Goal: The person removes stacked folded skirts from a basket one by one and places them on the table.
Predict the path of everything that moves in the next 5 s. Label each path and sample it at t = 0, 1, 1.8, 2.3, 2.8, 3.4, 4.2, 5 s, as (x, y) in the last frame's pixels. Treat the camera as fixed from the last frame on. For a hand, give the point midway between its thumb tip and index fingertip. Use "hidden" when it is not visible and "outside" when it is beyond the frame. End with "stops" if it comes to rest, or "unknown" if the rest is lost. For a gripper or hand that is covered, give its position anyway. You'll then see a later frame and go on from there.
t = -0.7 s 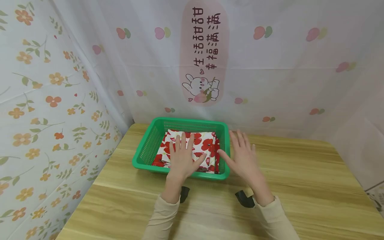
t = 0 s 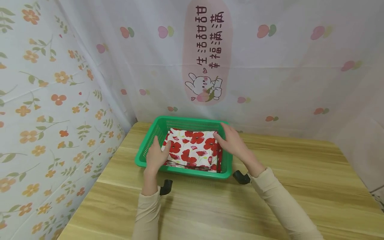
white skirt with red flowers: (191, 149) (190, 149) (190, 149) (187, 145) (195, 137) (214, 136) (246, 137) (273, 148)
left hand: (164, 140) (160, 146) (167, 154) (166, 146) (168, 135) (186, 134) (216, 137) (243, 147)
right hand: (220, 128) (211, 130) (210, 136) (211, 130) (220, 118) (241, 115) (275, 119) (300, 128)

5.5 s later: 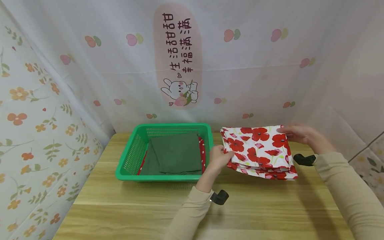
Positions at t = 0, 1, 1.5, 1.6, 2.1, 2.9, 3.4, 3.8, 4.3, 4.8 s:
white skirt with red flowers: (258, 151) (258, 158) (256, 160) (255, 160) (254, 161) (254, 161) stops
left hand: (234, 152) (237, 163) (234, 164) (234, 164) (233, 166) (232, 165) (241, 160) (241, 156) (227, 151) (206, 150)
right hand: (279, 130) (279, 140) unknown

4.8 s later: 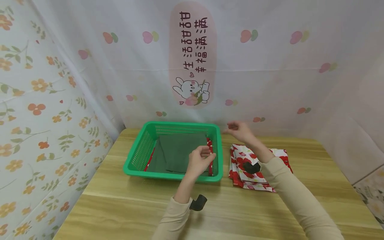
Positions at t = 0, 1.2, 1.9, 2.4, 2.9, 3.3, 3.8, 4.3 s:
left hand: (215, 151) (170, 152) (159, 160) (159, 156) (158, 152) (157, 148) (155, 149) (149, 156)
right hand: (228, 128) (203, 134) (204, 138) (203, 141) (202, 136) (205, 131) (204, 131) (206, 136)

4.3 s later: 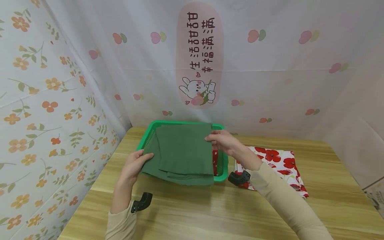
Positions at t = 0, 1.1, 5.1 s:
dark green folded skirt: (181, 154) (170, 177) (168, 215)
left hand: (155, 154) (141, 178) (131, 221)
right hand: (211, 135) (200, 157) (198, 200)

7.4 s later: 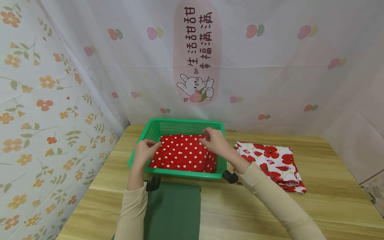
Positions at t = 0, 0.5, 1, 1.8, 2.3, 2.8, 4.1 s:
left hand: (159, 145) (162, 143) (165, 141) (165, 145) (163, 154) (164, 158) (163, 143)
right hand: (203, 138) (200, 133) (199, 133) (203, 139) (204, 142) (206, 145) (206, 129)

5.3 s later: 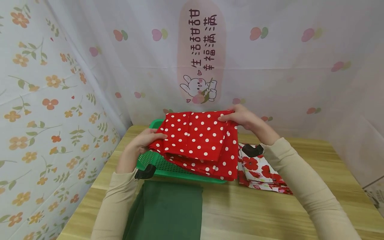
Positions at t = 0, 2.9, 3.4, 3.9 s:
red polka-dot skirt: (197, 143) (275, 222) (272, 223) (271, 223)
left hand: (168, 135) (247, 219) (245, 224) (239, 228)

